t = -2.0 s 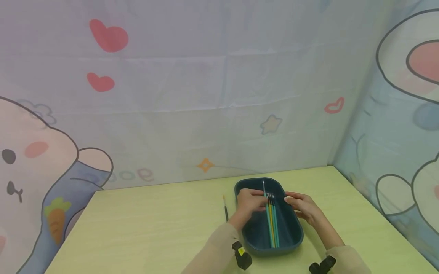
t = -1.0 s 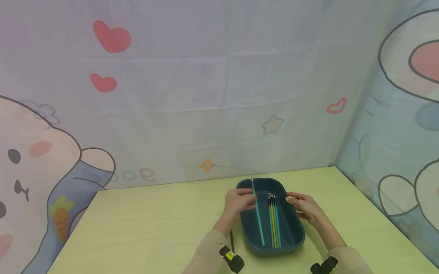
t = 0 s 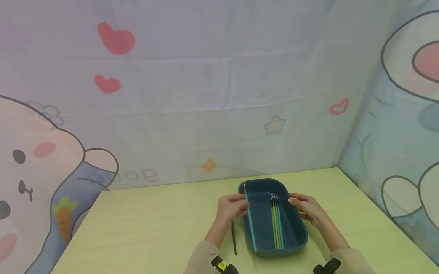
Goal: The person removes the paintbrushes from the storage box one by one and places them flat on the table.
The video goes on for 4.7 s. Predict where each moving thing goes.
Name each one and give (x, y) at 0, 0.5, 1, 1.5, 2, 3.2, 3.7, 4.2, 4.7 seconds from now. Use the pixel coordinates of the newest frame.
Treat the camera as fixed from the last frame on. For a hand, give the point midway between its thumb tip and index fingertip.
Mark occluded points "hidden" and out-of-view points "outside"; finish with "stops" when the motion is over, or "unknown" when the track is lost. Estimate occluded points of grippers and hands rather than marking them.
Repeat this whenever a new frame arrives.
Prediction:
teal paintbrush: (250, 218) (246, 220) (239, 222) (236, 224) (231, 225) (228, 225) stops
left hand: (243, 195) (240, 197) (235, 199) (231, 202) (227, 204) (224, 206) stops

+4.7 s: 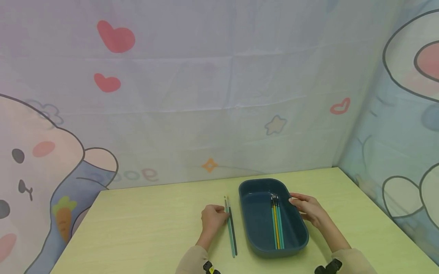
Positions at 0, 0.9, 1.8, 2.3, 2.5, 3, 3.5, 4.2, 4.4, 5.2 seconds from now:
left hand: (224, 206) (226, 197) (237, 189) (245, 187) (249, 187) (258, 188) (264, 192) (268, 199) (268, 200) (269, 205)

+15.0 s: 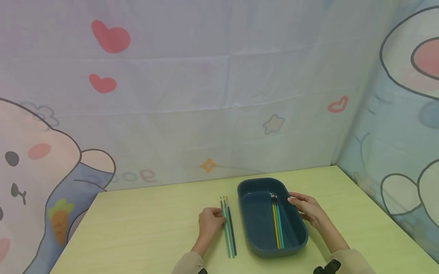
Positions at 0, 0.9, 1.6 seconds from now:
left hand: (221, 210) (220, 207) (228, 197)

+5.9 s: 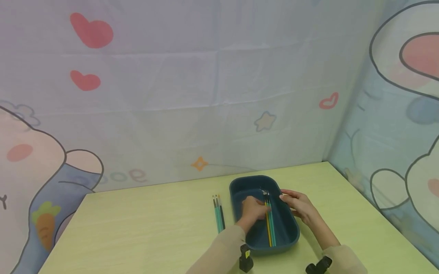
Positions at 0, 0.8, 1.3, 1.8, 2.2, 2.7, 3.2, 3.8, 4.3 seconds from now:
yellow paintbrush: (268, 219) (267, 220) (266, 219) (263, 219) (262, 219) (263, 217) (264, 215) (261, 213) (260, 210)
left hand: (263, 203) (261, 205) (261, 207) (257, 207) (258, 206) (259, 200) (259, 198) (256, 195) (255, 193)

